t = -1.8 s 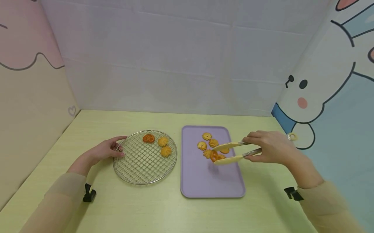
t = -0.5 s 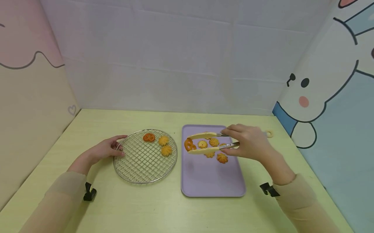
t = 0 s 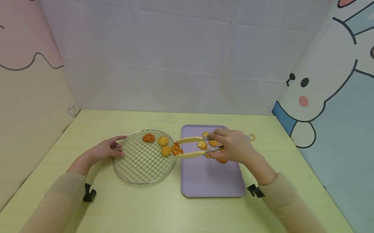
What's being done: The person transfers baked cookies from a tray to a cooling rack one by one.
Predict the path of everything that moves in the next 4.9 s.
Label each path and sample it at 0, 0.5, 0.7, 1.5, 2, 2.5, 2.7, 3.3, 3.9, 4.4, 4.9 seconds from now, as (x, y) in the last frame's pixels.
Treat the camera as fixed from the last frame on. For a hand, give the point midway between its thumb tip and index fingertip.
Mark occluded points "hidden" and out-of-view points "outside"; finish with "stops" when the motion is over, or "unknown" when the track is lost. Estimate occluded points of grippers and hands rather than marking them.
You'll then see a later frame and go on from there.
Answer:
yellow-tipped metal tongs: (209, 144) (201, 149) (197, 152) (189, 156) (186, 158) (196, 151) (202, 148) (224, 144) (239, 151) (245, 156) (247, 158)
brown pretzel-shaped cookie: (176, 150) (170, 152) (167, 155) (162, 162) (160, 165) stops
right hand: (206, 146) (199, 150) (195, 152) (187, 158) (185, 159) (193, 153) (200, 150) (220, 147) (236, 153) (243, 158) (244, 161)

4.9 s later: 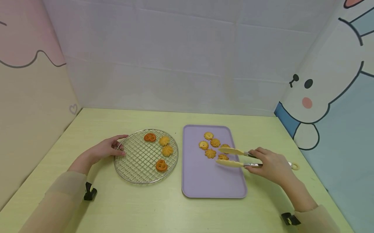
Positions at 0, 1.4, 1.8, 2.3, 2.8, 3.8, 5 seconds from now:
yellow-tipped metal tongs: (249, 159) (250, 159) (248, 155) (246, 151) (240, 145) (221, 138) (190, 137)
small golden swirl cookie: (223, 158) (223, 158) (221, 154) (216, 149) (208, 144) (189, 137) (162, 139)
right hand: (247, 162) (247, 161) (246, 158) (243, 153) (238, 148) (217, 140) (186, 138)

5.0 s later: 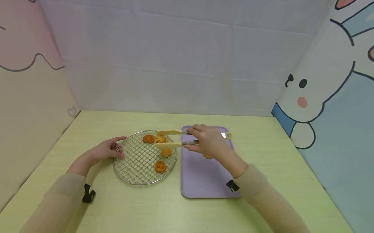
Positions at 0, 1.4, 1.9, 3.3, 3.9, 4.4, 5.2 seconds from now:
yellow-tipped metal tongs: (188, 137) (170, 145) (170, 145) (199, 134) (213, 135) (225, 138) (237, 147)
small golden swirl cookie: (161, 140) (149, 148) stops
right hand: (185, 139) (168, 145) (168, 145) (196, 137) (211, 138) (222, 141) (234, 149)

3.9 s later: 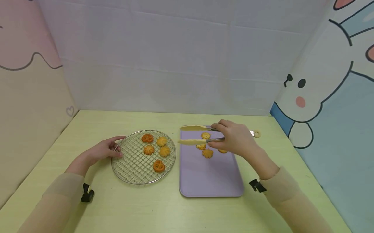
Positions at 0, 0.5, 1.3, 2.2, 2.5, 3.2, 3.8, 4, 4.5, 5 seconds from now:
yellow-tipped metal tongs: (212, 135) (224, 138) (236, 146) (234, 153) (234, 154) (234, 153) (235, 151) (235, 150) (233, 148) (229, 143)
golden flower-shaped cookie: (207, 153) (207, 153) (207, 153) (207, 153) (207, 153) (207, 153) (207, 151) (207, 149) (203, 146) (198, 142)
right hand: (210, 137) (220, 140) (232, 149) (231, 156) (231, 156) (231, 156) (232, 154) (232, 152) (230, 150) (227, 147)

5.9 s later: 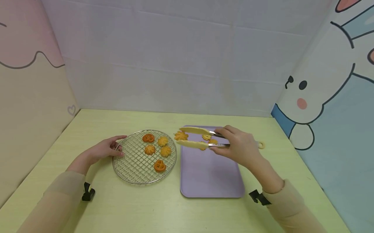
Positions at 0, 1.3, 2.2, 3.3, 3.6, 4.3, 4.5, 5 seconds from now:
yellow-tipped metal tongs: (214, 139) (181, 153) (175, 161) (174, 162) (174, 162) (182, 156) (187, 154) (197, 150)
golden flower-shaped cookie: (181, 136) (146, 153) (142, 168) (146, 171) stops
right hand: (212, 141) (177, 154) (170, 163) (169, 164) (169, 164) (178, 158) (182, 156) (194, 152)

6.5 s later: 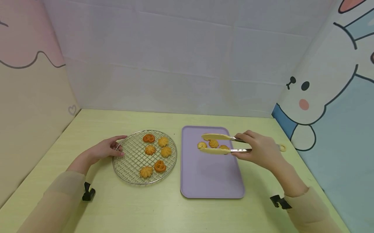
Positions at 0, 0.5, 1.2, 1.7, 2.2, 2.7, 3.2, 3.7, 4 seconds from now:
yellow-tipped metal tongs: (236, 145) (244, 146) (249, 149) (250, 149) (249, 148) (249, 147) (249, 147) (248, 146) (246, 144)
flat round golden cookie: (224, 148) (224, 148) (224, 148) (224, 148) (224, 148) (224, 148) (223, 148) (220, 145) (218, 143)
right hand: (234, 147) (241, 148) (246, 151) (247, 151) (247, 150) (246, 150) (246, 150) (245, 148) (243, 146)

